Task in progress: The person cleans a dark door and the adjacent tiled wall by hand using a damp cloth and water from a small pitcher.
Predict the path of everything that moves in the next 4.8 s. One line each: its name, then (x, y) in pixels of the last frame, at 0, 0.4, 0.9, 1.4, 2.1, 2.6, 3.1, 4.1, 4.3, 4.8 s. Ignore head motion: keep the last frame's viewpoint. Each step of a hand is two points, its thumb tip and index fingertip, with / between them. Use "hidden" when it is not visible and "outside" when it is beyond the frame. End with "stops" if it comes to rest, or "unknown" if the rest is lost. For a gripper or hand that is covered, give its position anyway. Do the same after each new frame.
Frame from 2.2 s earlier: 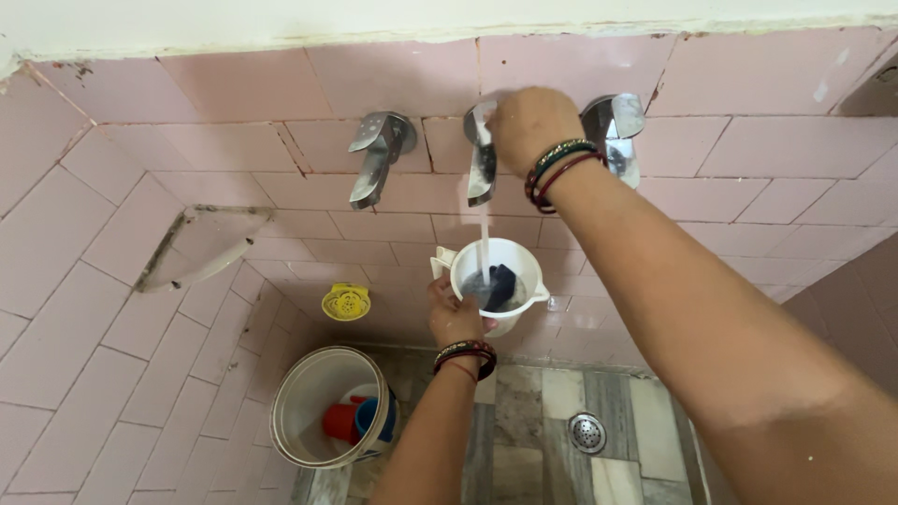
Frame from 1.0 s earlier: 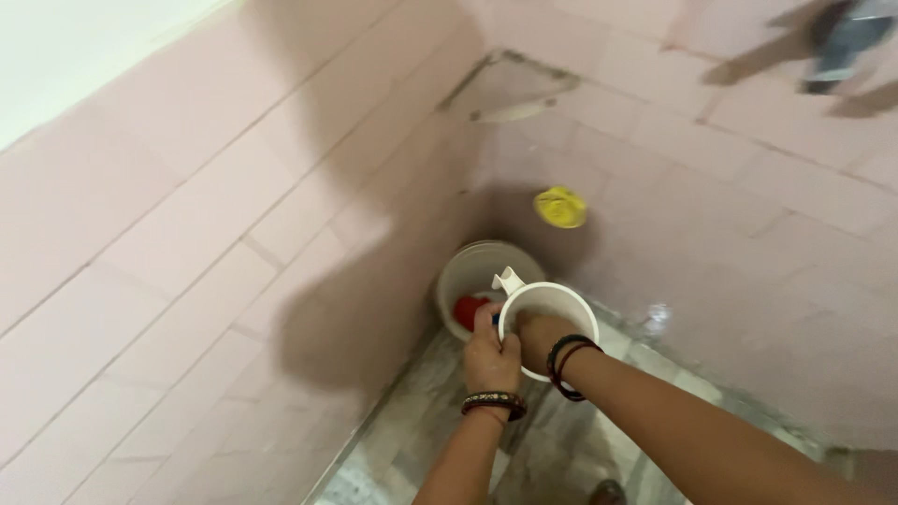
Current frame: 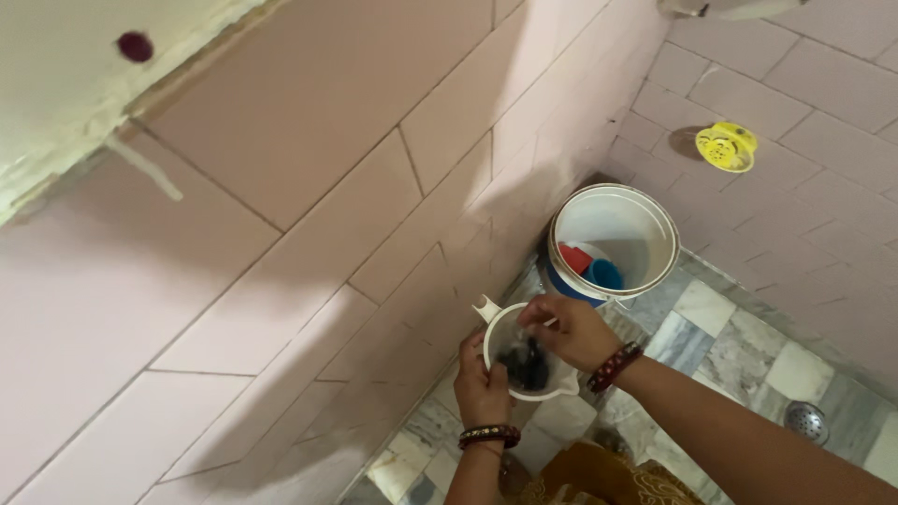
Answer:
white plastic pitcher: (530, 351) (524, 346) (543, 341) (526, 351) (505, 364) (496, 380) (499, 388) (500, 406) (491, 402) (461, 399)
dark blue cloth: (525, 363) (515, 370) hidden hidden (518, 232) (545, 219) (550, 215) (478, 293) (426, 320) (430, 245)
left hand: (498, 365)/(487, 334) (494, 367)/(479, 341) (514, 367)/(493, 342) (502, 381)/(483, 359) (483, 392)/(463, 368) (470, 399)/(452, 375) (470, 400)/(457, 377) (462, 412)/(451, 385) (455, 417)/(442, 391) (439, 428)/(417, 407)
right hand: (531, 332)/(523, 325) (516, 372)/(505, 360) (517, 375)/(518, 370) (503, 385)/(503, 377) (511, 246)/(522, 235) (527, 240)/(542, 222) (549, 224)/(566, 211) (464, 304)/(499, 281) (379, 391)/(411, 337) (440, 253)/(420, 252)

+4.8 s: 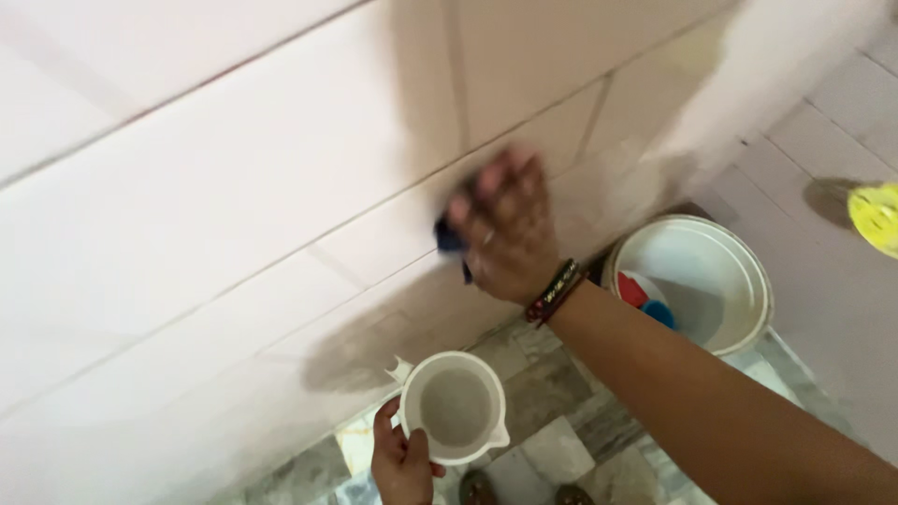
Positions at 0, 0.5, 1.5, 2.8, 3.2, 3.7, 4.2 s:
white plastic pitcher: (453, 407) (453, 420) (394, 422) (365, 416) (337, 425) (337, 447) (345, 476)
dark blue cloth: (460, 222) (426, 298) hidden hidden (348, 399) (290, 401) (314, 401)
left hand: (417, 431)/(402, 398) (432, 455)/(405, 430) (375, 456)/(354, 433) (349, 412)/(350, 384) (328, 410)/(328, 384) (320, 442)/(322, 416) (326, 481)/(325, 457)
right hand: (472, 235)/(442, 227) (437, 342)/(418, 345) (398, 452)/(387, 440) (382, 417)/(377, 400) (330, 421)/(342, 401) (275, 402)/(282, 391) (325, 415)/(302, 411)

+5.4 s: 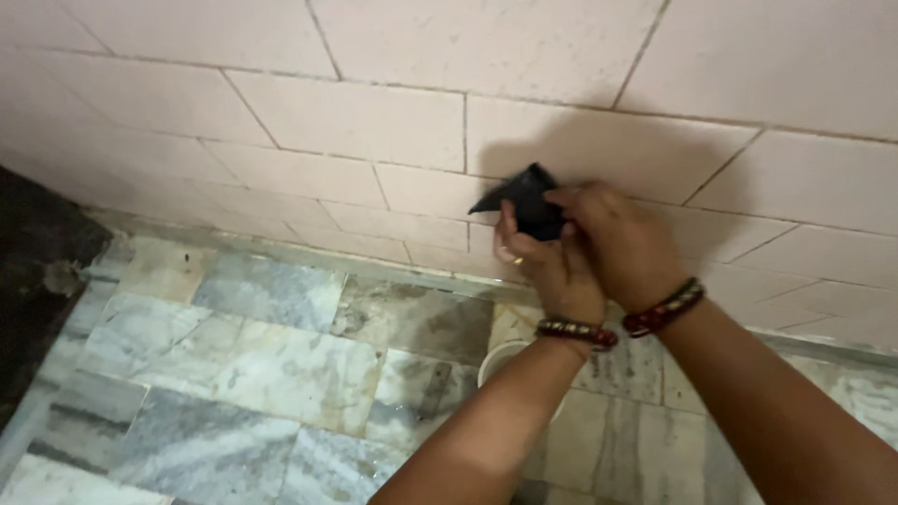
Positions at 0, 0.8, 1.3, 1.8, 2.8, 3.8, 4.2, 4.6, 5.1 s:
dark blue cloth: (526, 201) (435, 241) (425, 246) (427, 245) (479, 262) (447, 246) (552, 276) (465, 269) (482, 266)
left hand: (570, 227)/(506, 201) (428, 223)/(413, 227) (412, 232)/(395, 242) (470, 228)/(439, 217) (462, 248)/(486, 228) (407, 244)/(429, 231) (483, 262)/(504, 254) (406, 253)/(428, 241) (409, 258)/(429, 240)
right hand: (566, 236)/(548, 207) (501, 230)/(505, 189) (475, 235)/(473, 219) (481, 251)/(475, 240) (520, 264)/(513, 249) (595, 266)/(592, 251) (578, 274)/(575, 258) (580, 290)/(574, 273) (503, 304)/(495, 288)

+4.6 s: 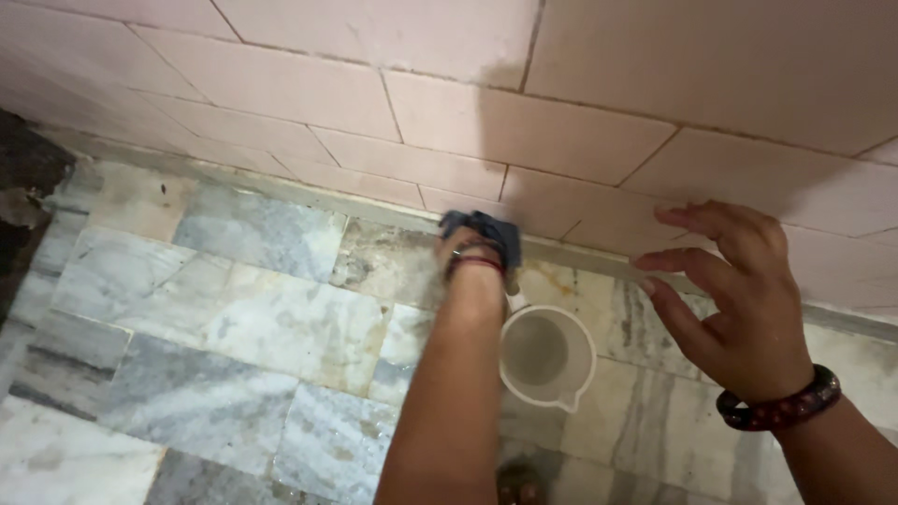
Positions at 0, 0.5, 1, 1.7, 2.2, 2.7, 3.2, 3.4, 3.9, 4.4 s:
dark blue cloth: (481, 231) (501, 230) (337, 174) (314, 131) (339, 186) (373, 202) (355, 166) (483, 161) (503, 164) (670, 124)
left hand: (416, 209)/(441, 196) (419, 215)/(443, 195) (334, 181)/(338, 174) (303, 141)/(315, 147) (318, 176)/(325, 181) (342, 191)/(348, 195) (372, 148)/(353, 151) (512, 158)/(497, 151) (529, 169)/(522, 155) (764, 173)/(810, 143)
right hand: (651, 280)/(649, 259) (550, 289)/(543, 270) (569, 313)/(559, 292) (458, 302)/(442, 286) (517, 323)/(503, 304) (491, 311)/(480, 287) (514, 169)/(482, 127) (545, 180)/(521, 119) (612, 154)/(584, 82) (837, 186)/outside

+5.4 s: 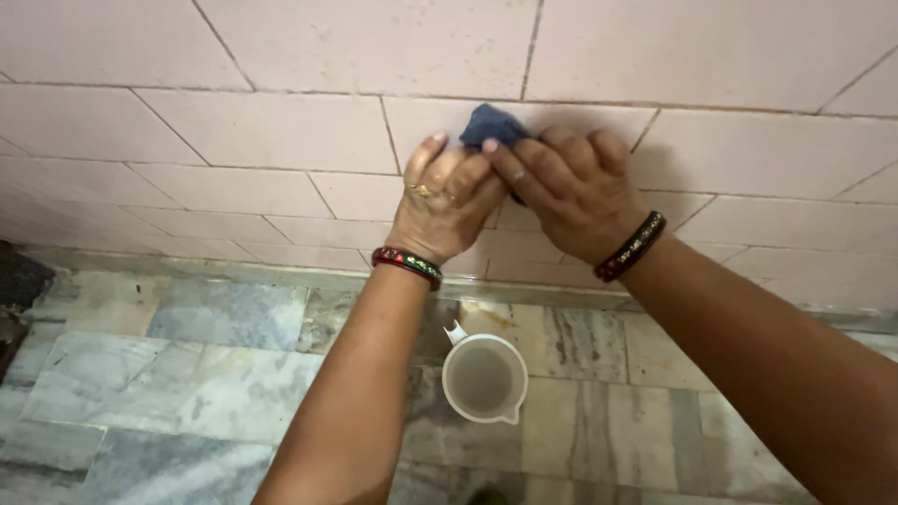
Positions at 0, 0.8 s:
dark blue cloth: (494, 133) (531, 146)
left hand: (494, 188)/(502, 177) (521, 135)/(532, 125)
right hand: (516, 185)/(489, 153) (583, 196)/(567, 131)

